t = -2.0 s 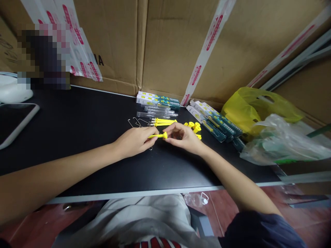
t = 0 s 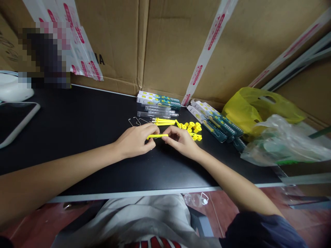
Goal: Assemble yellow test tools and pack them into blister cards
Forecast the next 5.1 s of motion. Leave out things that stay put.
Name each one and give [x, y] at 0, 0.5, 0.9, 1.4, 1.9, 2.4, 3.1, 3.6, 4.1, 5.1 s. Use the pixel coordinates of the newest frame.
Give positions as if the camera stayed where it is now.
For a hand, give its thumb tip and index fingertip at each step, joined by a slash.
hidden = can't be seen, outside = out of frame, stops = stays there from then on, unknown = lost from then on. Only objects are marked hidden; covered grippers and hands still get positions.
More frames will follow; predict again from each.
yellow tool shaft with metal tip: [154, 136] [150, 123] [150, 126] [152, 128] [151, 131] [152, 132] [154, 137] [155, 135] [153, 138] [153, 139]
bent metal wire clip: hidden [151, 144] [151, 145] [156, 146] [162, 151] [164, 151] [162, 141] [163, 141] [164, 137] hidden
left hand: [152, 138]/[157, 136] [152, 125]/[153, 123] [151, 128]/[153, 125] [152, 130]/[153, 127] [154, 132]/[154, 130] [153, 134]/[154, 132] [156, 139]/[152, 143] [158, 137]/[154, 140] [157, 139]/[158, 143] [155, 140]/[154, 145]
right hand: [162, 138]/[164, 139] [168, 132]/[168, 133] [158, 147]/[152, 142] [160, 145]/[153, 144] [166, 148]/[168, 151] [171, 149]/[171, 151] [163, 142]/[163, 141] [162, 139]/[168, 138] [162, 138]/[169, 138] [162, 141]/[170, 145]

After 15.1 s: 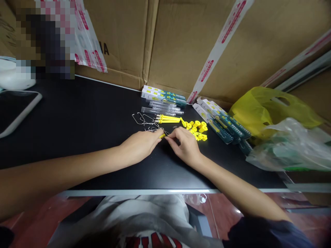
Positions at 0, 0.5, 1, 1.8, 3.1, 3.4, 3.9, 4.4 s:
left hand: [159, 139]/[159, 139] [158, 139]/[158, 137] [160, 139]/[160, 139] [162, 138]/[160, 140] [166, 138]/[162, 139] [165, 138]/[161, 139] [165, 140]/[161, 140] [167, 141]/[162, 141]
right hand: [167, 137]/[172, 142] [167, 136]/[173, 142] [167, 137]/[172, 143] [168, 138]/[172, 143] [165, 147]/[166, 138] [166, 147]/[165, 137] [166, 146]/[165, 135] [170, 142]/[170, 139]

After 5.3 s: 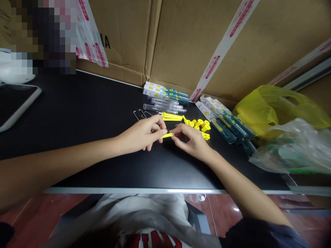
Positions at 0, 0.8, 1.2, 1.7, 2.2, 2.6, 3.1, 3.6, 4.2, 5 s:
yellow tool shaft with metal tip: [165, 136] [161, 116] [155, 117] [155, 111] [164, 117] [163, 119] [160, 121] [160, 121] [161, 121] [155, 128]
round yellow collar cap: hidden hidden [171, 129] [164, 130] [154, 132] [153, 136] [150, 137] [149, 140] hidden hidden
bent metal wire clip: [174, 136] [177, 138] [175, 141] [168, 138] [150, 141] [149, 146] [150, 145] [151, 146] [147, 145] [141, 150]
small yellow plastic end piece: hidden hidden hidden hidden hidden hidden hidden hidden [199, 134] [177, 129]
left hand: [168, 131]/[163, 132] [166, 116]/[161, 113] [171, 125]/[170, 125] [169, 117]/[166, 118] [167, 124]/[167, 119] [165, 126]/[168, 115] [161, 128]/[165, 114] [162, 130]/[164, 117] [164, 122]/[166, 120] [165, 128]/[166, 125]
right hand: [172, 138]/[171, 136] [173, 131]/[176, 132] [173, 133]/[174, 135] [167, 143]/[169, 136] [167, 141]/[166, 142] [172, 136]/[172, 138] [195, 128]/[194, 128] [201, 132]/[203, 134] [198, 133]/[201, 135] [180, 131]/[187, 131]

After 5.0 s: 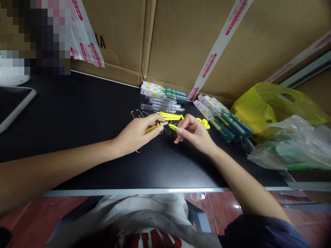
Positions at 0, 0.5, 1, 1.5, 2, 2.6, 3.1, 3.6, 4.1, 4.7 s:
small yellow plastic end piece: [174, 128] [173, 128] [173, 130] [172, 133] stops
left hand: [163, 128]/[164, 124] [162, 128]/[163, 126] [163, 129]/[162, 128] [163, 130]/[161, 128] [162, 129]/[158, 129] stops
right hand: [177, 130]/[184, 130] [173, 135]/[174, 125] [171, 135]/[173, 127] [170, 136]/[172, 129] [170, 136]/[171, 129] [169, 138]/[171, 131] [169, 136]/[173, 130] [168, 137]/[172, 131] stops

